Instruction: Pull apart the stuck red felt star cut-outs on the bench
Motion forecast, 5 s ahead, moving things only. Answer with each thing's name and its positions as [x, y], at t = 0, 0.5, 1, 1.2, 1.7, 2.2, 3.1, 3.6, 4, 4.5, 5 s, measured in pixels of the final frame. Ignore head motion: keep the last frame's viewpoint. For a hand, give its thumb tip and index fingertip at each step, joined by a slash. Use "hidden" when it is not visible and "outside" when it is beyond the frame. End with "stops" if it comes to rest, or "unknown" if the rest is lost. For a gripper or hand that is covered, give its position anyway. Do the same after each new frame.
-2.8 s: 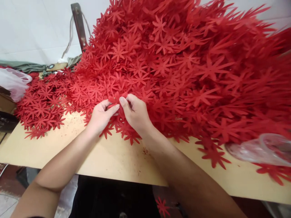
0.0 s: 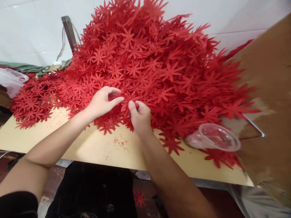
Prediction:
stack of red felt star cut-outs: [131, 104] [100, 100] [104, 99] [99, 100] [103, 99] [117, 93] [103, 104] [104, 99] [102, 101] [115, 94] [103, 100]
left hand: [126, 99]/[123, 94] [97, 94]/[95, 97] [94, 96]/[90, 105] [99, 98]/[93, 109] [101, 104]/[101, 103] [96, 101]/[96, 102] [95, 99]/[93, 102] [95, 98]/[91, 108] [98, 102]/[96, 107] [94, 100]/[92, 100] [91, 100]/[90, 92]
right hand: [128, 100]/[130, 110] [97, 99]/[102, 101] [98, 98]/[104, 99] [91, 102]/[99, 101] [101, 98]/[103, 100] [113, 90]/[116, 95] [97, 103]/[101, 104] [97, 99]/[100, 102] [99, 99]/[104, 103] [110, 92]/[115, 97] [97, 100]/[102, 103]

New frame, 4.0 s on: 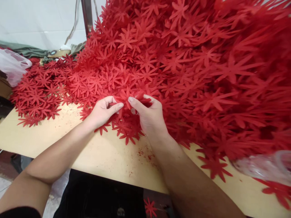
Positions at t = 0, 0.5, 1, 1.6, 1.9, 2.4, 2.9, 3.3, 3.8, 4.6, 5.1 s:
stack of red felt star cut-outs: [131, 101] [152, 93] [134, 101] [132, 102] [135, 103] [136, 101] [149, 96] [136, 97] [131, 98] [141, 98] [131, 100]
red felt star cut-out: hidden hidden hidden hidden [117, 94] [121, 97] [112, 89] hidden hidden hidden hidden
red felt star cut-out: hidden hidden hidden hidden hidden hidden hidden hidden hidden [115, 91] [124, 99]
left hand: [128, 103]/[119, 108] [116, 97]/[111, 97] [111, 98]/[109, 86] [125, 100]/[118, 102] [115, 94]/[112, 99] [123, 97]/[115, 103] [115, 91]/[110, 96] [108, 92]/[102, 88] [120, 94]/[126, 92] [112, 90]/[108, 96] [125, 99]/[121, 100]
right hand: [127, 98]/[132, 104] [145, 89]/[150, 98] [126, 100]/[131, 105] [124, 103]/[126, 105] [142, 95]/[130, 100] [126, 103]/[129, 100] [140, 90]/[138, 96] [132, 96]/[134, 100] [130, 98]/[130, 101] [135, 95]/[139, 98] [125, 100]/[130, 100]

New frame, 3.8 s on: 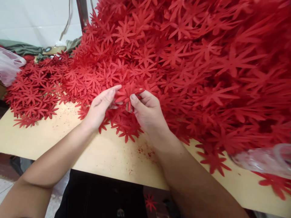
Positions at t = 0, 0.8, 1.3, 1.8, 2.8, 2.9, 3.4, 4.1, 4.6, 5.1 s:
stack of red felt star cut-outs: [129, 95] [139, 95] [129, 97] [128, 98] [125, 99] [131, 97] [141, 92] [131, 99] [128, 98] [138, 97]
red felt star cut-out: hidden [113, 89] [122, 96] [121, 96] hidden hidden hidden hidden hidden hidden
left hand: [117, 91]/[123, 90] [109, 88]/[105, 94] [123, 97]/[119, 97] [125, 100]/[119, 100] [123, 96]/[117, 104] [124, 96]/[115, 104] [126, 100]/[118, 104] [125, 96]/[117, 105] [127, 103]/[122, 105] [121, 96]/[108, 106]
right hand: [128, 96]/[128, 99] [133, 92]/[137, 95] [123, 98]/[128, 97] [121, 98]/[127, 106] [121, 99]/[126, 100] [126, 94]/[131, 100] [140, 87]/[142, 100] [118, 101]/[124, 100] [124, 96]/[130, 101] [126, 95]/[135, 98]

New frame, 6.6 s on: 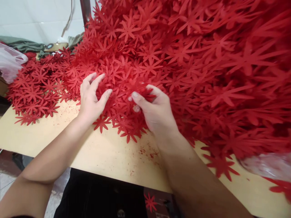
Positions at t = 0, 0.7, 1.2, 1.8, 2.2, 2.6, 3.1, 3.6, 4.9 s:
stack of red felt star cut-outs: [141, 94] [133, 98] [137, 96] [149, 91] [134, 97] [129, 98] [121, 102] [128, 98] [128, 98]
left hand: [115, 91]/[107, 81] [116, 93]/[107, 95] [116, 92]/[109, 92] [107, 83]/[104, 88] [117, 94]/[119, 91] [131, 104]/[127, 97] [103, 83]/[103, 90] [113, 90]/[115, 87] [126, 101]/[126, 95]
right hand: [131, 91]/[137, 94] [131, 94]/[127, 85] [128, 94]/[131, 95] [142, 85]/[143, 91] [128, 92]/[133, 97] [125, 94]/[131, 109] [115, 107]/[116, 105] [124, 94]/[132, 109] [129, 92]/[130, 108]

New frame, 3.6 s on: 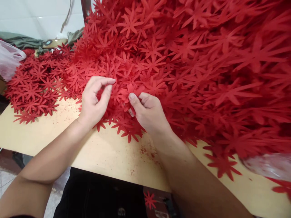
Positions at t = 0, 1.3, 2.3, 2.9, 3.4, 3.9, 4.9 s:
red felt star cut-out: hidden hidden hidden hidden [117, 87] [117, 92] [121, 94]
left hand: [115, 87]/[116, 84] [128, 100]/[128, 93] [105, 81]/[101, 73] [124, 98]/[125, 91] [112, 86]/[109, 90] [110, 89]/[110, 91] [132, 97]/[125, 96]
right hand: [126, 92]/[133, 108] [131, 90]/[132, 106] [122, 97]/[128, 105] [124, 94]/[126, 105] [119, 98]/[122, 103] [129, 89]/[138, 107] [129, 91]/[139, 109]

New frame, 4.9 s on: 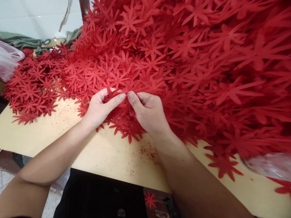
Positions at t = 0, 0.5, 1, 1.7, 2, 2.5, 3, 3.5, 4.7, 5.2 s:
stack of red felt star cut-outs: [126, 95] [129, 97] [144, 91] [153, 87] hidden hidden hidden hidden hidden hidden
red felt star cut-out: [119, 94] [121, 91] [112, 80] hidden hidden hidden hidden hidden hidden hidden
thin clump of red felt star cut-outs: hidden hidden hidden [122, 92] [122, 91] [117, 86] [129, 96] [132, 105] [155, 101] [81, 62]
left hand: [131, 97]/[124, 96] [121, 90]/[116, 95] [103, 78]/[101, 84] [124, 90]/[114, 99] [123, 90]/[114, 99] [114, 86]/[106, 93] [141, 102]/[129, 99] [142, 100]/[130, 104] [156, 104]/[150, 106] [76, 74]/[83, 71]
right hand: [128, 91]/[138, 109] [125, 93]/[131, 106] [142, 82]/[148, 102] [157, 79]/[148, 89] unknown

